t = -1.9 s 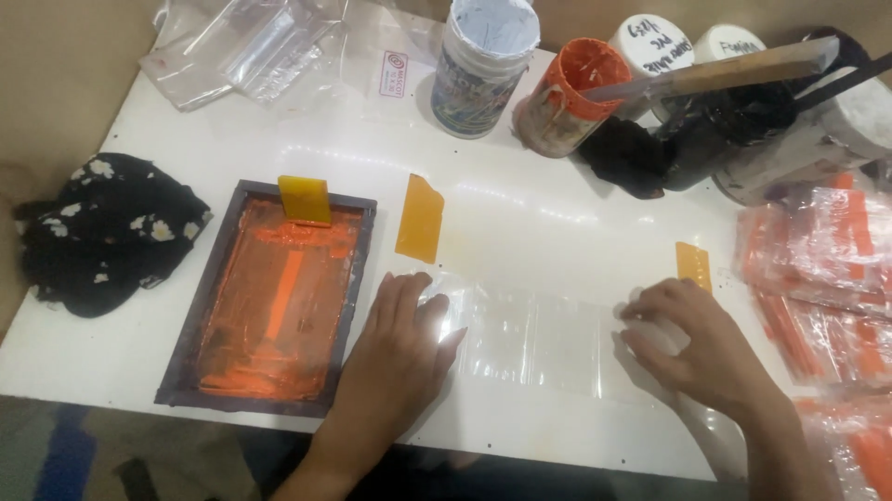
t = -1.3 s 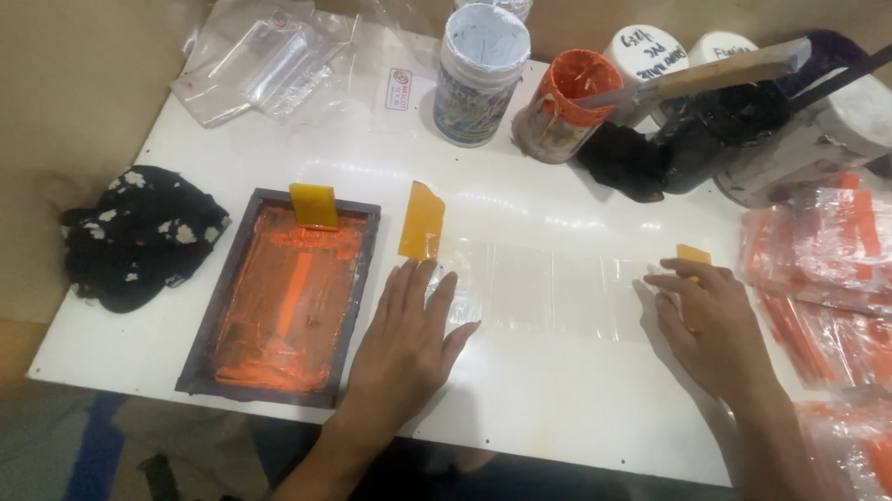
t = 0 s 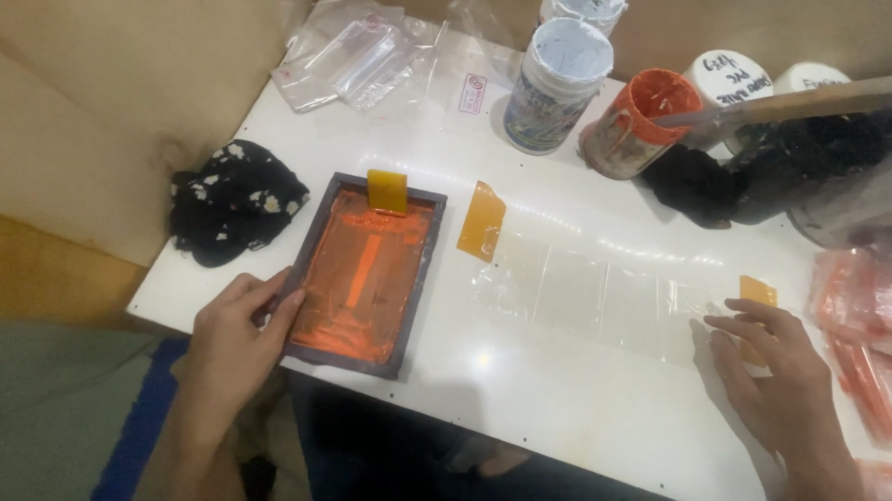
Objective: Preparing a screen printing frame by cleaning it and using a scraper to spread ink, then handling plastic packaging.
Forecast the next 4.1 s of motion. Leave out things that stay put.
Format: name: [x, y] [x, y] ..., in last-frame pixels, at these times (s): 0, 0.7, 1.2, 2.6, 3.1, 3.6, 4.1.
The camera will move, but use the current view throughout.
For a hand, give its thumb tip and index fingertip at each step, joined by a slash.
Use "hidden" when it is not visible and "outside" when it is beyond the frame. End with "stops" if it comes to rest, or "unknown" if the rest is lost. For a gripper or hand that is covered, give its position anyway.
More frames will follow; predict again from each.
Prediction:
dark screen printing frame with orange mesh: [362, 274] [465, 272] [501, 268] [521, 276] [512, 274] [505, 270] [503, 271]
yellow plastic scraper: [387, 192] [489, 186] [522, 182] [539, 197] [538, 196] [532, 214] [550, 226]
left hand: [297, 296]/[293, 271] [405, 287]/[411, 275] [438, 285]/[440, 263] [465, 293]/[457, 297] [519, 357]/[460, 243] [514, 349]/[453, 238] [517, 351]/[451, 230]
right hand: [719, 340]/[712, 323] [720, 341]/[711, 322] [715, 343]/[707, 321] [717, 337]/[710, 322] [546, 210]/[541, 171] [520, 220]/[519, 210] [544, 235]/[547, 221]

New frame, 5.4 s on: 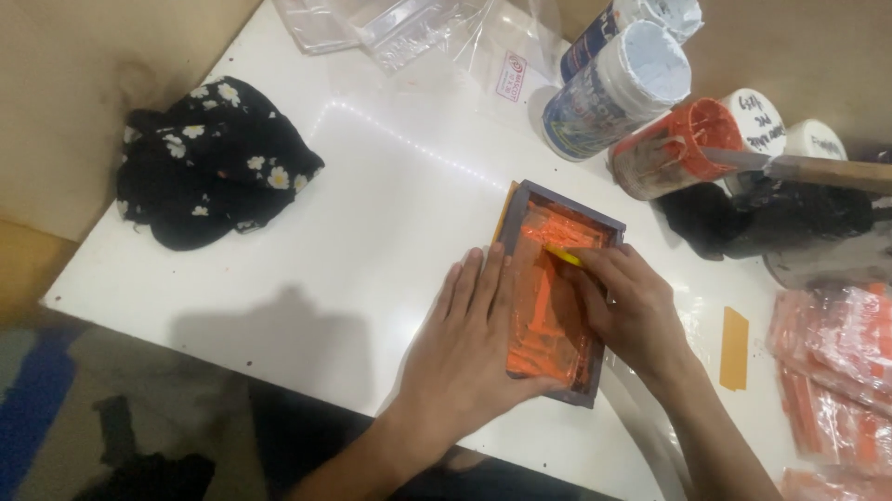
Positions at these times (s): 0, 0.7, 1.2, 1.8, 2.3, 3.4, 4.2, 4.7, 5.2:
dark screen printing frame with orange mesh: [553, 294] [554, 294] [555, 293] [554, 295] [553, 296] [564, 301] [494, 259] [624, 330] [620, 326]
yellow plastic scraper: [563, 257] [561, 310] [541, 366] [560, 258] [573, 305] [582, 215] [516, 153] [640, 236] [637, 243]
left hand: [568, 386]/[514, 255] [567, 408]/[512, 254] [567, 406]/[512, 256] [568, 410]/[510, 257] [569, 411]/[515, 257] [513, 318]/[503, 299] [430, 292]/[414, 245] [565, 349]/[558, 310] [574, 349]/[570, 310]
right hand: [573, 276]/[568, 254] [579, 331]/[574, 309] [554, 387]/[539, 357] [573, 279]/[563, 254] [591, 326]/[583, 307] [659, 289]/[648, 256] [692, 301]/[674, 263] [708, 312]/[693, 277] [673, 319]/[677, 279]

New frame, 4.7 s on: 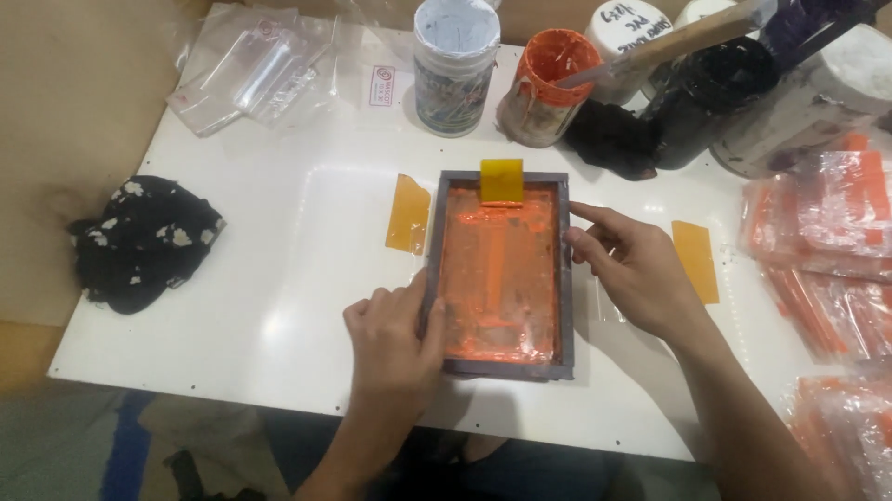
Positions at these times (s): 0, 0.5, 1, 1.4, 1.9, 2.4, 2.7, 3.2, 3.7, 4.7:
dark screen printing frame with orange mesh: [499, 274] [508, 272] [496, 271] [489, 273] [481, 273] stops
yellow plastic scraper: [502, 182] [509, 190] [503, 191] [504, 197] [492, 228] [495, 288] [488, 230] [498, 306] [486, 312] [496, 331]
left hand: [438, 307]/[431, 275] [460, 306]/[445, 271] [516, 348]/[432, 254] [529, 369]/[439, 257] stops
right hand: [571, 231]/[568, 203] [559, 249]/[568, 210] [559, 219]/[573, 179] [508, 203]/[515, 188] [521, 238]/[510, 219] [531, 312]/[507, 282] [512, 247]/[500, 228] [527, 323]/[501, 299] [514, 360]/[490, 311] [526, 342]/[507, 328]

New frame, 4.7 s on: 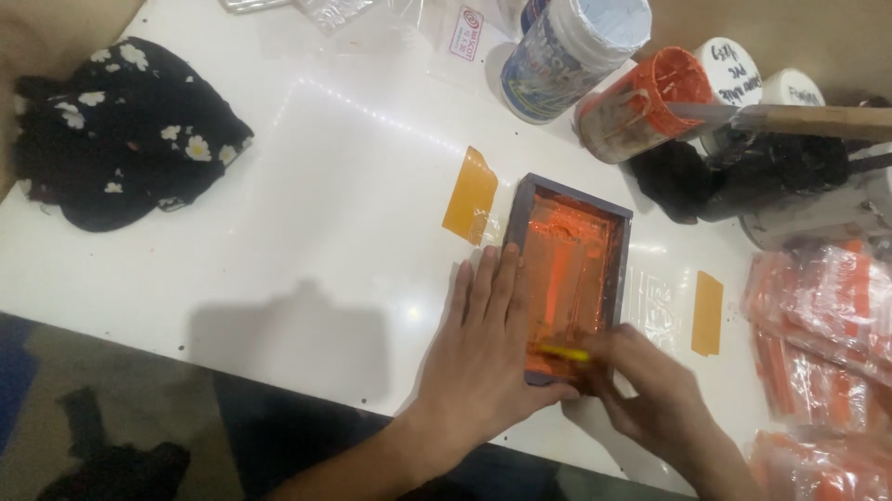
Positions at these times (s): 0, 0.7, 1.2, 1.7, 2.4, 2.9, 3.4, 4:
dark screen printing frame with orange mesh: [563, 285] [568, 290] [565, 289] [570, 287] [581, 301] [460, 233] [663, 322] [738, 358]
yellow plastic scraper: [563, 352] [579, 233] [592, 211] [595, 205] [606, 208] [498, 123] [665, 210] [766, 271]
left hand: [577, 393]/[525, 260] [583, 396]/[525, 261] [583, 394]/[523, 263] [592, 385]/[521, 251] [508, 324]/[493, 334] [403, 289]/[374, 338] [566, 339]/[572, 352] [503, 330]/[493, 269]
right hand: [586, 369]/[572, 350] [598, 249]/[591, 229] [610, 225]/[598, 207] [683, 243]/[668, 212] [672, 257]/[644, 233] [719, 257]/[688, 227] [683, 328]/[702, 279] [770, 378]/[799, 346]

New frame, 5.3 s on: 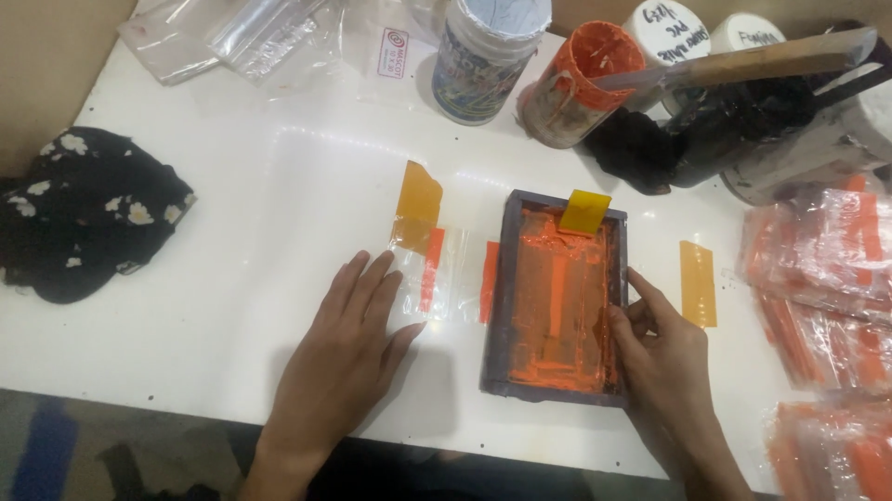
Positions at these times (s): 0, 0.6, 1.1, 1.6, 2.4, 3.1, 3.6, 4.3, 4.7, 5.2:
yellow plastic scraper: [584, 213] [584, 212] [585, 214] [593, 250] [557, 340] [556, 351] [584, 283] [559, 253] [558, 362] [589, 222]
left hand: [418, 329]/[399, 275] [422, 329]/[401, 276] [529, 401]/[476, 287] [593, 411]/[518, 293] [588, 406]/[521, 291] [582, 402]/[522, 294] [590, 406]/[516, 291] [590, 408]/[517, 292] [583, 404]/[516, 292] [593, 409]/[513, 294]
right hand: [613, 311]/[629, 269] [614, 309]/[629, 268] [644, 256]/[651, 215] [619, 263]/[618, 244] [581, 380]/[566, 332] [577, 387]/[561, 347] [597, 311]/[587, 277] [578, 268]/[562, 248] [579, 383]/[556, 352] [609, 232]/[598, 219]

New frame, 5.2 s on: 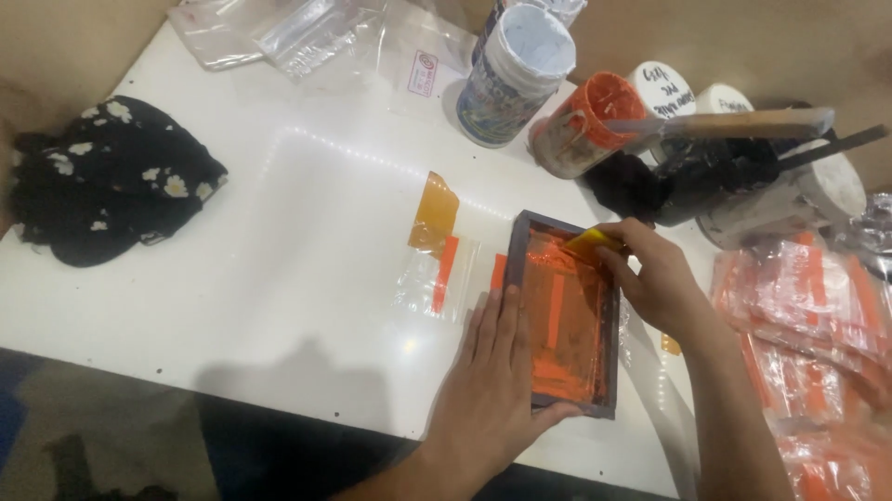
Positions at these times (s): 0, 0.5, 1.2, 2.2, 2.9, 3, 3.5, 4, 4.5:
dark screen printing frame with orange mesh: [560, 315] [562, 315] [610, 324] [588, 309] [589, 313] [589, 312] [615, 312] [605, 312] [601, 311]
yellow plastic scraper: [590, 244] [586, 239] [632, 240] [614, 237] [610, 244] [610, 243] [618, 244] [633, 262] [595, 273]
strip of clear plastic bags: [474, 278] [474, 278] [525, 294] [511, 297] [510, 297] [510, 297] [517, 291] stops
left hand: [583, 413]/[525, 298] [521, 356]/[500, 289] [397, 302]/[421, 275] [375, 291]/[394, 271] [371, 293]/[399, 266] [373, 291]/[399, 266] [514, 345]/[511, 297] [613, 408]/[565, 304] [613, 409]/[564, 305]
right hand: [606, 254]/[597, 242] [615, 330]/[644, 299] [648, 379]/[656, 356] [636, 362]/[647, 340] [630, 368]/[642, 345] [629, 370]/[641, 344] [650, 272]/[661, 227] [649, 276]/[646, 260] [615, 290]/[601, 271]

